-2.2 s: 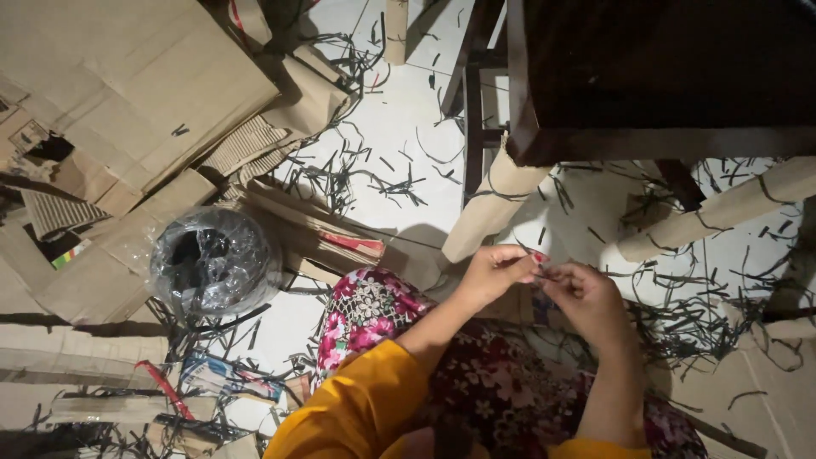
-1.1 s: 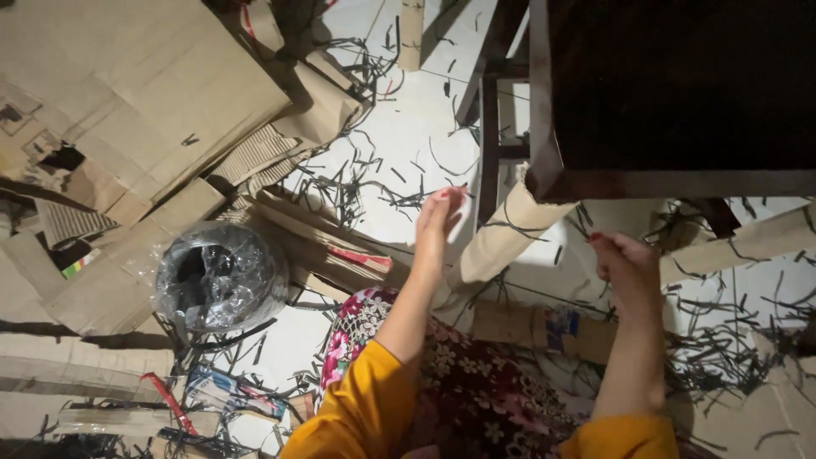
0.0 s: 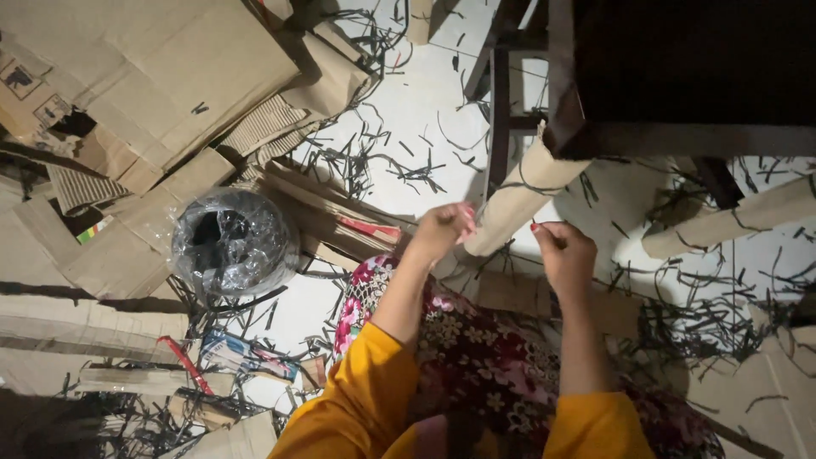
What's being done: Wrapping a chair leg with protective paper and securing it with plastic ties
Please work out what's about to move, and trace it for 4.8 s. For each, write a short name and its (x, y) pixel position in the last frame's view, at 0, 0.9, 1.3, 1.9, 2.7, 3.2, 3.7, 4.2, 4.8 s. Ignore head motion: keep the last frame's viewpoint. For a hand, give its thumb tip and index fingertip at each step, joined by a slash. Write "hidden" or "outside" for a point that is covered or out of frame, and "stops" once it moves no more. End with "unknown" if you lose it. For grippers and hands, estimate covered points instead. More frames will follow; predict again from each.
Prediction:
black plastic tie: (504, 226) (521, 239) (518, 233) (517, 225) (512, 234) (522, 222) (523, 227) stops
left hand: (467, 213)/(475, 208) (507, 237)/(522, 229) (503, 232)/(517, 239) (507, 229)/(510, 235) (517, 255)/(516, 246) (519, 241)/(522, 219) (521, 240)/(520, 229) (522, 242)/(529, 221) (513, 234)/(509, 230)
right hand: (538, 229)/(540, 230) (523, 248)/(522, 249) (517, 240)/(518, 241) (522, 226)/(528, 227) (522, 241)/(517, 244) (531, 241)/(528, 249) (531, 249)/(529, 250) (537, 245)/(531, 253) (529, 249)/(529, 249)

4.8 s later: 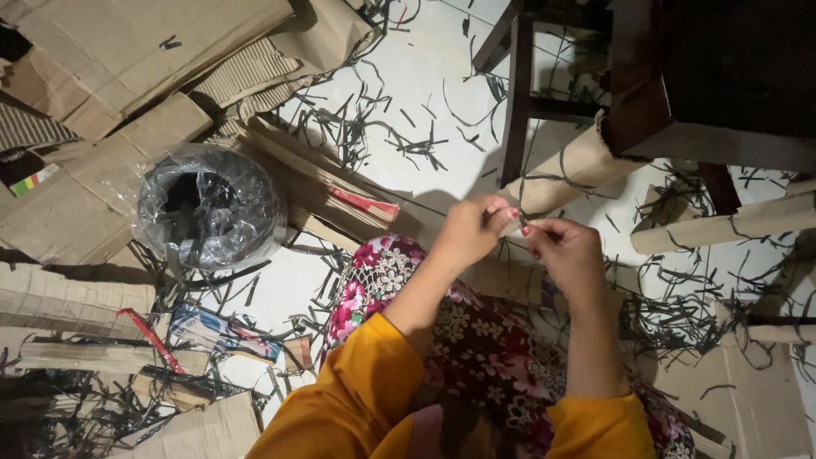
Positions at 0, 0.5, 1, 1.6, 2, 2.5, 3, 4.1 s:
black plastic tie: (520, 210) (511, 204) (511, 211) (522, 205) (507, 220) (508, 213) (513, 207) (525, 214)
left hand: (514, 215)/(509, 210) (503, 191)/(503, 189) (498, 215)/(490, 219) (522, 208)/(518, 204) (495, 229)/(492, 228) (495, 197)/(500, 197) (490, 191)/(493, 190) (513, 206)/(519, 206)
right hand: (529, 232)/(529, 231) (506, 213)/(515, 214) (519, 216)/(529, 221) (523, 215)/(531, 221) (515, 225)/(520, 225) (511, 235)/(506, 245) (527, 229)/(530, 235) (519, 232)/(528, 235)

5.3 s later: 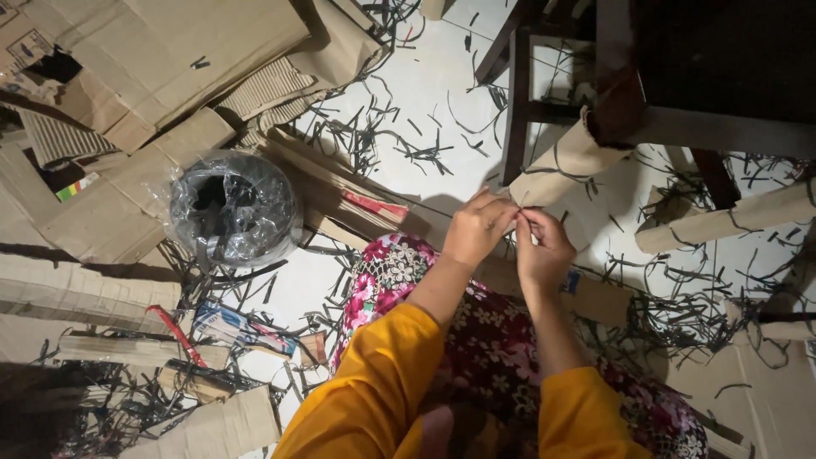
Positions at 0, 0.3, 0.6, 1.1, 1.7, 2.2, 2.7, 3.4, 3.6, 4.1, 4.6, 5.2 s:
black plastic tie: (520, 208) (523, 208) (517, 205) (514, 211) (515, 214) (512, 216) (509, 231) (509, 235) (511, 235) (499, 230) (507, 234) (506, 233)
black-handled scissors: hidden hidden hidden hidden hidden hidden hidden (528, 287) (528, 287) (540, 301) (579, 302) (559, 282)
left hand: (515, 210)/(514, 208) (516, 209)/(514, 208) (516, 210)/(516, 209) (514, 215)/(513, 215) (495, 206)/(480, 203) (510, 230)/(504, 224) (504, 246)/(504, 242) (511, 249)/(512, 260) (511, 250)/(513, 261) (494, 241)/(497, 256) (483, 250)/(497, 258) (481, 261)/(494, 272)
right hand: (519, 217)/(525, 211) (523, 218)/(528, 212) (524, 217)/(521, 210) (520, 225)/(516, 220) (523, 229)/(524, 226) (512, 240)/(513, 236) (564, 296)/(562, 294) (495, 327)/(495, 327) (525, 332)/(521, 332) (530, 332)/(542, 323) (563, 336)/(568, 319) (560, 322)/(548, 305)

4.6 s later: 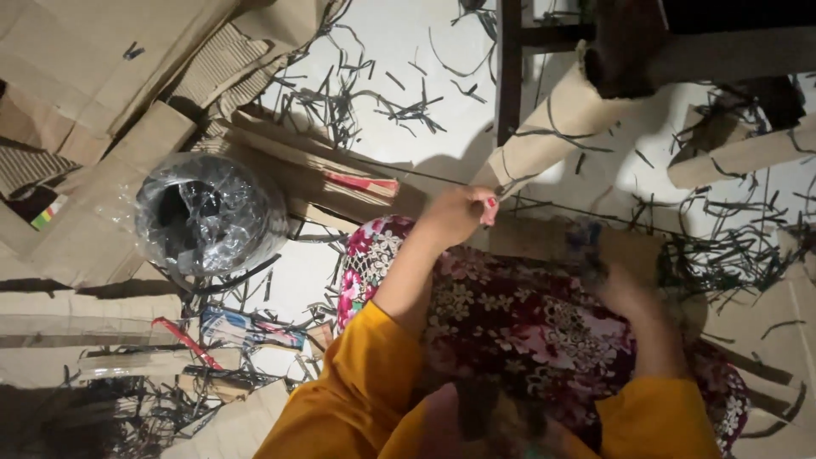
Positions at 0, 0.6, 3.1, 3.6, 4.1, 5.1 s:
black plastic tie: (507, 181) (501, 180) (507, 156) stops
black-handled scissors: (590, 263) (560, 248) hidden hidden hidden hidden
black plastic tie: hidden hidden (619, 178) (540, 202) (494, 219) (479, 207)
left hand: (479, 206)/(497, 212) (478, 219)/(494, 229) unknown
right hand: (584, 281)/(590, 261) (577, 271)/(565, 250) (642, 202)/(639, 196) (571, 178)/(570, 177) (516, 191)/(528, 161) (510, 213)/(516, 208)

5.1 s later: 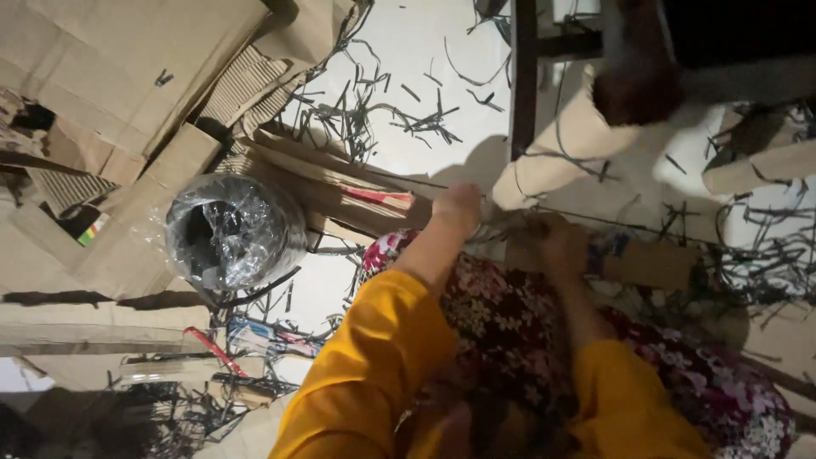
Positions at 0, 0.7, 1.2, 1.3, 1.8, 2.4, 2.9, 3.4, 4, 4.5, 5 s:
black plastic tie: (500, 219) (508, 232) (493, 210) (493, 206) (495, 197) (486, 198) (482, 187) (485, 193) stops
left hand: (471, 204)/(471, 200) (512, 225)/(510, 229) (492, 212)/(492, 210) (488, 205)/(490, 208) (487, 191)/(501, 192) (483, 198)/(492, 187) (478, 190)/(480, 167) (479, 197)/(480, 171) (484, 197)/(484, 164) (484, 195)/(485, 163) (485, 203)/(488, 201)
right hand: (532, 226)/(539, 220) (514, 244)/(515, 239) (489, 218)/(487, 220) (482, 215)/(483, 215) (495, 205)/(492, 200) (489, 208)/(478, 207) (487, 209)/(477, 209) (496, 194)/(484, 196) (490, 199)/(488, 196) (485, 202)/(487, 200) (495, 201)/(493, 195)

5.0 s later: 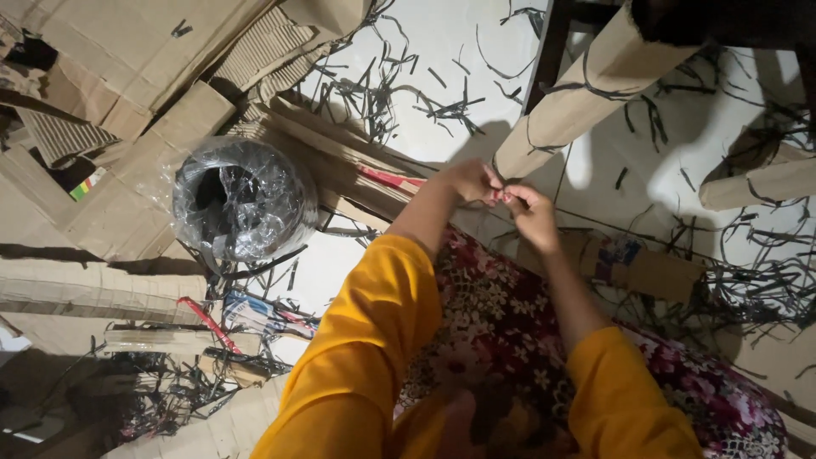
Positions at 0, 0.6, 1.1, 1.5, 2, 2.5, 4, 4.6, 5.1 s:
black plastic tie: (500, 184) (501, 182) (497, 178) (497, 174) (488, 175) (476, 167) stops
left hand: (496, 196)/(499, 195) (467, 163)/(466, 166) (478, 167)/(481, 175) (477, 174)/(470, 176) (487, 170)/(482, 155) (478, 167)/(477, 166) (482, 178)/(483, 178) (483, 182)/(477, 163) (456, 169)/(454, 161)
right hand: (506, 196)/(504, 190) (524, 192)/(528, 191) (506, 204)/(503, 198) (504, 187)/(502, 183) (500, 172)/(491, 185) (477, 178)/(478, 185) (489, 177)/(482, 171) (488, 181)/(484, 177) (530, 179)/(525, 178)

